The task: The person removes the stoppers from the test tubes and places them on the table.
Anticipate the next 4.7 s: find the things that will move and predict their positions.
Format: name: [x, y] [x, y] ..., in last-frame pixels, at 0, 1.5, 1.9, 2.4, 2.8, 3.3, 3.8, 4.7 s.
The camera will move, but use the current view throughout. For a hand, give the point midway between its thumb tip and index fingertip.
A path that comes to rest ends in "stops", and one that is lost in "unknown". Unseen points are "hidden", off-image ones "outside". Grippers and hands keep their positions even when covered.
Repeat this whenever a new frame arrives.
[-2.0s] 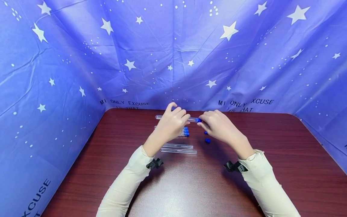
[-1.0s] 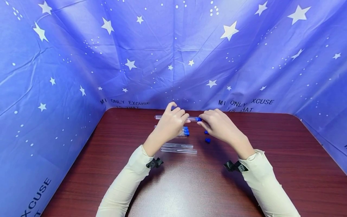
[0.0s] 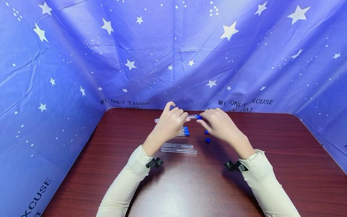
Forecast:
clear test tube: [177, 119] [173, 115] [173, 116] [177, 120] [177, 129] [179, 140] [178, 149] [175, 154]
blue stopper: [199, 117] [199, 113] [201, 113] [203, 114] [202, 121] [204, 130] [206, 140] [208, 146]
left hand: [192, 117] [190, 113] [190, 115] [195, 121] [195, 131] [197, 140] [195, 151] [192, 156]
right hand: [204, 120] [204, 117] [206, 116] [210, 118] [209, 124] [212, 133] [213, 143] [215, 147]

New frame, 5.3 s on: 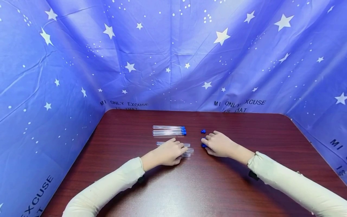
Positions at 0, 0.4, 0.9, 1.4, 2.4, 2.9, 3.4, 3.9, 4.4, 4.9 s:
left hand: [188, 155] [186, 152] [185, 149] [185, 151] [186, 151] [186, 141] [179, 132] [176, 132] [176, 134] [176, 135]
right hand: [211, 146] [210, 144] [211, 142] [211, 142] [208, 143] [204, 137] [195, 132] [192, 133] [191, 135] [192, 137]

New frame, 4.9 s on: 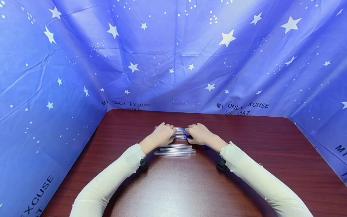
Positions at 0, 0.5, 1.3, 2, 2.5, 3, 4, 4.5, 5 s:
clear test tube with blue stopper: [172, 129] [172, 129] [176, 122] [180, 119] [181, 120] [180, 121] stops
left hand: [178, 136] [180, 137] [184, 123] [189, 120] [189, 122] [188, 122] [187, 123] [186, 122] [185, 121]
right hand: [194, 139] [194, 138] [199, 127] [204, 125] [205, 126] [204, 128] stops

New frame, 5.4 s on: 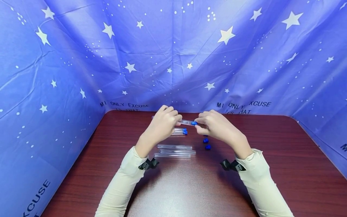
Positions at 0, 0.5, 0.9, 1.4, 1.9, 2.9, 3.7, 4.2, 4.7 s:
right hand: [205, 127] [201, 120] [203, 123] [203, 122] [201, 122] [200, 120] [203, 126] [201, 128] [201, 132]

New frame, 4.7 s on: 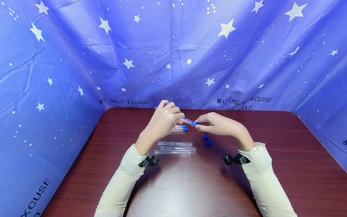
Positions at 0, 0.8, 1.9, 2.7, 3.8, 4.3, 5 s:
left hand: [187, 118] [186, 122] [184, 123] [182, 124] stops

